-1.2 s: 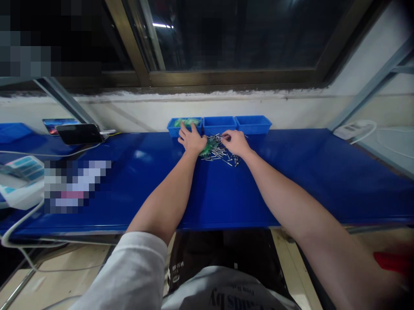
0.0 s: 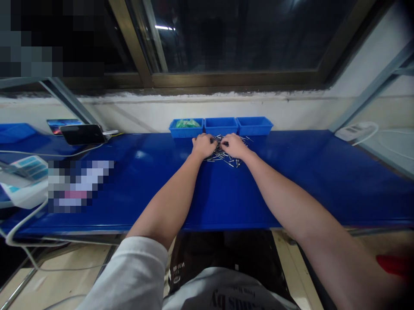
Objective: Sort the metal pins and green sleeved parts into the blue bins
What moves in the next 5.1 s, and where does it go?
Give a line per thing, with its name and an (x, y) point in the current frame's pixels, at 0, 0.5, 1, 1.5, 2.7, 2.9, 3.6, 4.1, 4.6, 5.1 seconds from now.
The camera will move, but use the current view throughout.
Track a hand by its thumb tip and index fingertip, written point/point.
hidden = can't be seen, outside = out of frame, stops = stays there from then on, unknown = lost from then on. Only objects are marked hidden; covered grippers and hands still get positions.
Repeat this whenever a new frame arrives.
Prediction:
thin silver metal pin: hidden hidden hidden hidden hidden hidden (222, 138) (224, 136) (222, 136) (234, 124)
left hand: (215, 141)/(214, 141) (223, 138)/(224, 136) (221, 138)/(222, 138) (219, 137)/(219, 135) (217, 142)/(217, 140) (217, 142)/(217, 140) (217, 142)/(217, 140) (219, 141)/(219, 137) (219, 139)/(219, 141) (219, 138)/(218, 132)
right hand: (220, 145)/(219, 147) (224, 135)/(222, 139) (221, 132)/(222, 136) (225, 131)/(226, 132) (225, 143)/(226, 139) (225, 143)/(223, 141) (222, 137)/(221, 137) (222, 135)/(224, 135) (222, 137)/(224, 135) (235, 130)/(237, 122)

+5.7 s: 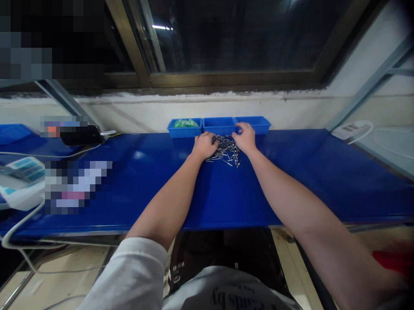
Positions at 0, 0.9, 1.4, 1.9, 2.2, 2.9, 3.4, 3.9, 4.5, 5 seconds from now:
right hand: (233, 134)/(233, 125) (223, 142)/(222, 142) (222, 139)/(220, 140) (222, 140)/(219, 138) (222, 140)/(219, 138) (222, 138)/(221, 136) (239, 131)/(242, 122) (223, 138)/(225, 134) (223, 142)/(219, 143) (223, 144)/(220, 143)

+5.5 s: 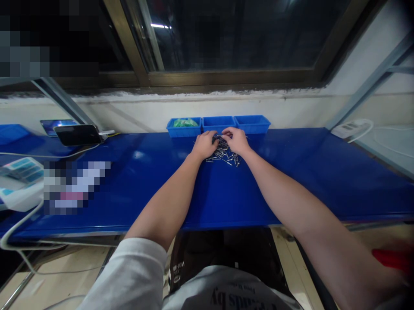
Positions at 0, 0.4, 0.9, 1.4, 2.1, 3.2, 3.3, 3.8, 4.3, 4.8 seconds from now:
thin silver metal pin: (221, 136) (220, 134) (221, 135) (234, 128) hidden hidden hidden hidden hidden hidden
thin silver metal pin: hidden hidden hidden hidden hidden (221, 136) (219, 134) (220, 135) (222, 135) (234, 127)
right hand: (222, 136)/(220, 135) (221, 136)/(219, 134) (221, 134)/(223, 135) (234, 128)/(233, 128) (235, 132)/(240, 120) (221, 135)/(221, 139) (221, 134)/(221, 139) (221, 134)/(220, 135) (222, 134)/(225, 135) (234, 131)/(234, 125)

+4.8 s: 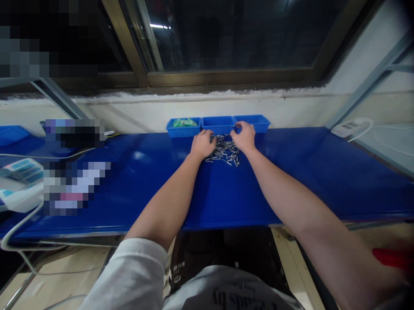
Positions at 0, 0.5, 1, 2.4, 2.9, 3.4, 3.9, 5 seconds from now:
thin silver metal pin: hidden hidden hidden (220, 137) (219, 134) (224, 129) (240, 120) hidden
right hand: (233, 131)/(234, 125) (238, 129)/(247, 119) (222, 137)/(226, 127) (221, 137)/(220, 140) (219, 133)/(220, 139) (221, 127)/(225, 133) (238, 119)/(239, 120) (222, 142)/(222, 144)

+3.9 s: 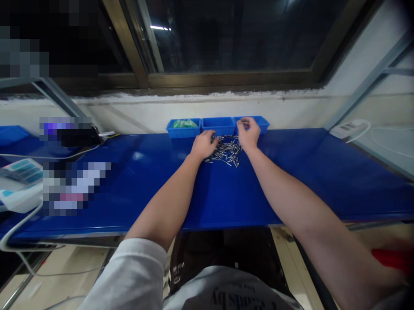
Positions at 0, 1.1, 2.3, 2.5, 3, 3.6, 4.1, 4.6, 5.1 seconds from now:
left hand: (217, 138)/(217, 133) (216, 141)/(217, 140) (218, 138)/(219, 143) (218, 138)/(219, 141) (216, 141)/(217, 135) (215, 142)/(217, 139) (216, 142)/(217, 140) (216, 142)/(218, 141) (219, 139)/(220, 142)
right hand: (238, 120)/(239, 121) (221, 143)/(221, 145) (221, 135)/(220, 133) (222, 136)/(220, 136) (240, 130)/(242, 121) (224, 140)/(224, 138) (222, 144)/(222, 145) (221, 137)/(220, 139) (221, 134)/(223, 135)

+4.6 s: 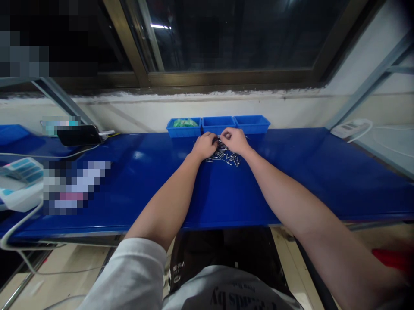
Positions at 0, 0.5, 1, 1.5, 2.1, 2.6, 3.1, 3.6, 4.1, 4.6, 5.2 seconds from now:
thin silver metal pin: (220, 137) (222, 135) (221, 136) (242, 120) hidden hidden hidden hidden hidden hidden hidden
thin silver metal pin: hidden hidden hidden hidden hidden hidden (221, 138) (220, 134) (223, 137) (241, 125) hidden
left hand: (216, 142)/(218, 140) (220, 138)/(220, 141) (218, 136)/(220, 134) (216, 136)/(216, 130) (216, 140)/(217, 134) (217, 141)/(218, 138) (217, 141)/(218, 139) (220, 138)/(222, 138) (218, 135)/(220, 137) (219, 135)/(217, 130) (219, 138)/(216, 130)
right hand: (221, 137)/(221, 138) (222, 133)/(224, 134) (220, 136)/(224, 139) (244, 123)/(244, 125) (235, 128)/(235, 128) (222, 142)/(223, 143) (223, 140)/(222, 141) (220, 136)/(220, 137) (222, 135)/(226, 135) (239, 128)/(240, 122) (239, 132)/(251, 116)

